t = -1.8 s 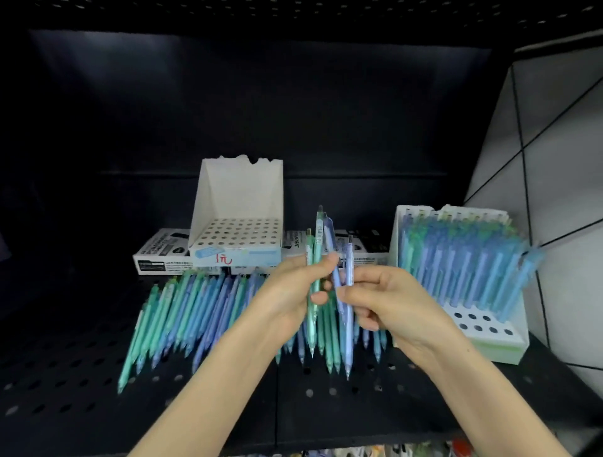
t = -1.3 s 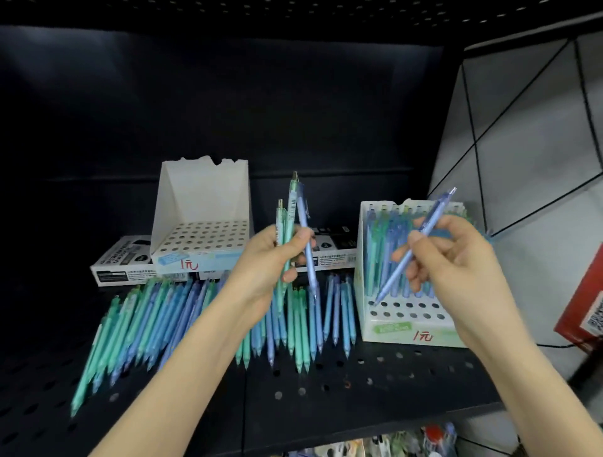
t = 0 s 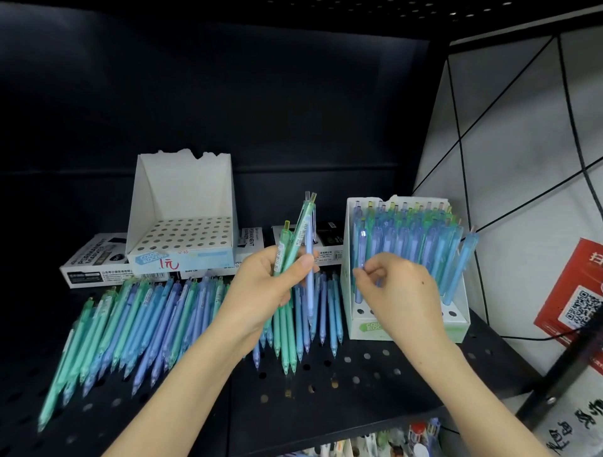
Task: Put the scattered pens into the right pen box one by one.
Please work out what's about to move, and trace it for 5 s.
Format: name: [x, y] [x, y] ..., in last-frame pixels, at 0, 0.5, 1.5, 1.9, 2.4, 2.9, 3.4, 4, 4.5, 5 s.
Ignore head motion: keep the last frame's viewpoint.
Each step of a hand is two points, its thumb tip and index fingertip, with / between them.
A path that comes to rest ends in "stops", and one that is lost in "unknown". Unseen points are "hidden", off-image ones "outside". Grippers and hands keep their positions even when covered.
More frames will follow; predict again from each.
purple pen: [310, 259] [341, 268] [375, 266] stops
green pen: [298, 240] [320, 253] [304, 252] [351, 256] [411, 258] [389, 268] stops
green pen: [281, 264] [299, 267] [283, 256] [303, 263] [290, 252] [323, 260] [359, 276] [424, 263] [403, 268] [403, 268]
left hand: [312, 254]/[317, 261] [331, 275]/[337, 276] [300, 248]/[314, 261] [322, 262]/[338, 266] [294, 249]/[293, 247] [321, 267]/[324, 256] [353, 289]/[362, 273] [371, 310]/[348, 240] [363, 310]/[348, 244] [128, 310]/[96, 289]
right hand: [357, 263]/[362, 276] [349, 238]/[345, 238] [373, 237]/[386, 228] [380, 226]/[371, 223] [436, 225]/[421, 218] [391, 247]/[395, 231] [366, 270]/[363, 268] [436, 236]/[437, 228] [409, 250]/[417, 238] [204, 304]/[226, 271]

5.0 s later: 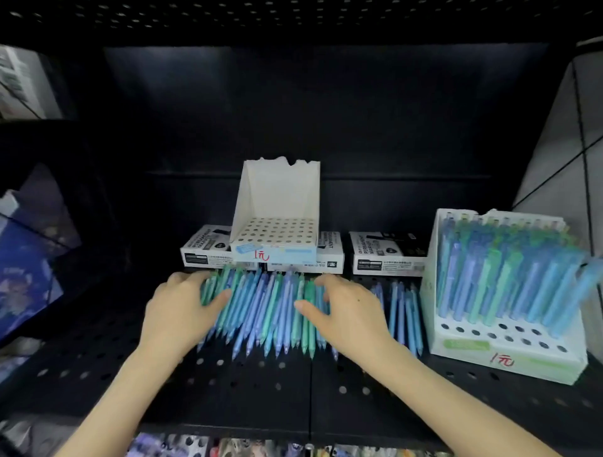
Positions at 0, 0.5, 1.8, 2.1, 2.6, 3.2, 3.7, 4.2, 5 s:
green pen: hidden hidden [452, 283] [574, 274] [525, 290] [522, 290] stops
green pen: hidden hidden [324, 246] [403, 244] [419, 259] [451, 279] outside [538, 294] [536, 293]
green pen: hidden hidden [323, 221] [406, 224] [423, 244] [448, 261] [416, 256] [452, 268] outside
left hand: [231, 289]/[209, 268] [216, 302]/[185, 288] [338, 229]/[343, 222] [412, 241]/[426, 220] [427, 257]/[442, 248] [453, 282]/[470, 272] [424, 262]/[430, 248] [432, 278]/[445, 273] [461, 310]/[444, 246]
right hand: [293, 293]/[311, 267] [273, 299]/[299, 266] [449, 266]/[450, 258] [586, 254]/[568, 264] [524, 277]/[524, 284] [478, 274]/[472, 273] outside [553, 259]/[556, 272] outside

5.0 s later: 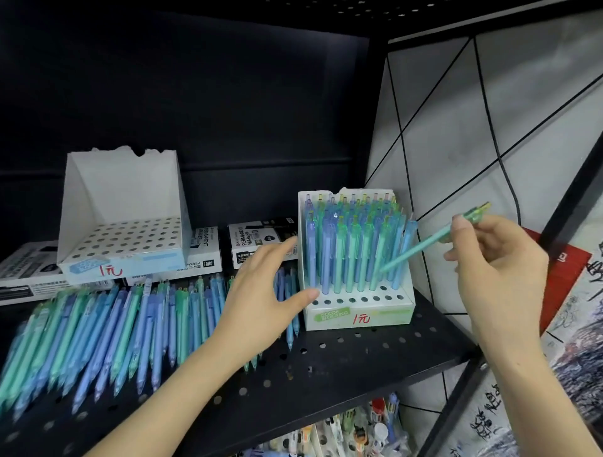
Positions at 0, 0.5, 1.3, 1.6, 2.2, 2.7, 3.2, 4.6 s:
green pen: [432, 239] [397, 250] [386, 256] hidden hidden hidden hidden hidden
blue pen: hidden hidden hidden hidden [211, 351] [213, 323] [309, 276] [314, 268]
blue pen: hidden hidden hidden hidden [19, 383] outside [149, 298] [285, 262]
green pen: hidden hidden hidden hidden [35, 330] outside [148, 244] [283, 239]
left hand: [321, 285]/[302, 228] [325, 302]/[300, 231] [143, 313]/[130, 288] [60, 334]/[3, 322] [51, 337]/[37, 347] [0, 312]/[25, 323] [158, 259]/[179, 250] [284, 262]/[300, 253]
right hand: [458, 214]/[451, 221] [401, 225]/[405, 235] [204, 310]/[218, 292] [135, 325]/[178, 281] [171, 308]/[184, 280] [188, 266]/[192, 260] [325, 217]/[319, 217] [293, 229]/[291, 232]

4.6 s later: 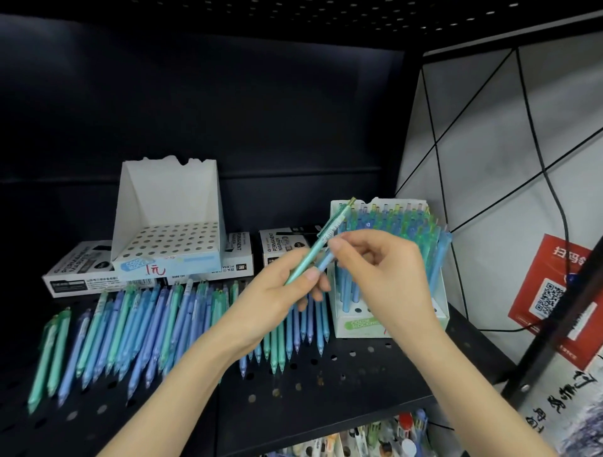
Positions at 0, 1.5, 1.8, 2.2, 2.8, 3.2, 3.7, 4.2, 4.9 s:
blue pen: [318, 269] [362, 276] stops
green pen: [318, 246] [335, 242] [390, 252] [406, 269] [374, 275] stops
purple pen: hidden hidden hidden hidden hidden hidden hidden [201, 346] [224, 307]
green pen: [58, 351] [58, 351] [58, 351] [58, 351] [58, 351] [58, 351] [58, 351] [85, 344] [79, 324]
green pen: [43, 364] [43, 364] [43, 364] [43, 364] [43, 364] [43, 364] [43, 364] [69, 358] [57, 345]
left hand: [319, 268]/[335, 260] [316, 271]/[324, 258] [333, 280]/[338, 253] [353, 309]/[339, 242] [353, 316]/[333, 245] [309, 288]/[296, 248] [69, 333]/[28, 323] [103, 344]/[71, 332] [89, 315]/[95, 323]
right hand: [329, 237]/[328, 239] [354, 229]/[356, 226] [423, 215]/[414, 216] [410, 233]/[411, 235] [364, 258]/[376, 258] [347, 261]/[348, 259] [169, 320]/[203, 289] [161, 319]/[190, 282] [223, 268]/[216, 264]

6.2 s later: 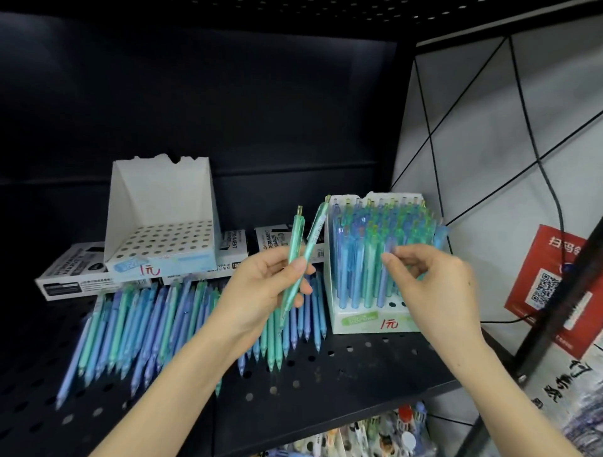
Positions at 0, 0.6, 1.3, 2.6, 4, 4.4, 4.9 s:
green pen: [306, 256] [346, 282] [411, 266] [398, 270] stops
green pen: [292, 264] [317, 284] [318, 265] [449, 255] hidden hidden hidden
left hand: [308, 264]/[316, 257] [335, 293]/[345, 275] [312, 269]/[325, 274] [361, 315]/[337, 237] [112, 328]/[74, 318] [122, 336]/[94, 332] [118, 333]/[108, 328]
right hand: [383, 251]/[387, 248] [366, 230]/[367, 255] [418, 238]/[405, 236] [463, 231]/[461, 234] [150, 319]/[189, 279] [151, 318]/[184, 293] [142, 329]/[170, 283]

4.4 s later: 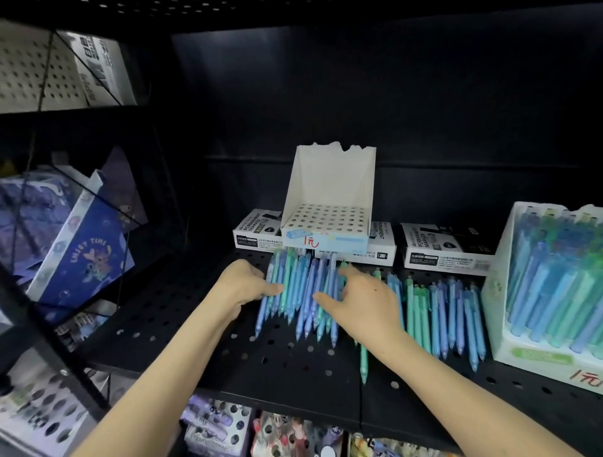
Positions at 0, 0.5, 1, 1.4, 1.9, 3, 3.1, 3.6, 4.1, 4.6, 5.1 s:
purple pen: hidden [331, 309] [342, 317] [344, 309] [421, 243] outside outside outside outside stops
green pen: hidden hidden [281, 278] [252, 271] [300, 209] [531, 212] [541, 221] outside outside outside outside
purple pen: [265, 298] [266, 300] [267, 294] [232, 302] [287, 252] [519, 261] [525, 264] [563, 289] [529, 258] [529, 251] [507, 249]
left hand: [283, 289]/[262, 280] [281, 286]/[273, 280] [279, 286]/[278, 285] [258, 278]/[245, 286] [300, 235]/[308, 231] [509, 252]/[518, 241] [513, 261]/[524, 247] [562, 298]/[568, 296] [516, 256]/[520, 247] [496, 251]/[496, 262] [480, 248]/[482, 257]
right hand: [312, 282]/[335, 268] [305, 289]/[327, 257] [323, 291]/[329, 272] [324, 273]/[332, 275] [425, 217]/[421, 220] outside outside outside outside outside outside

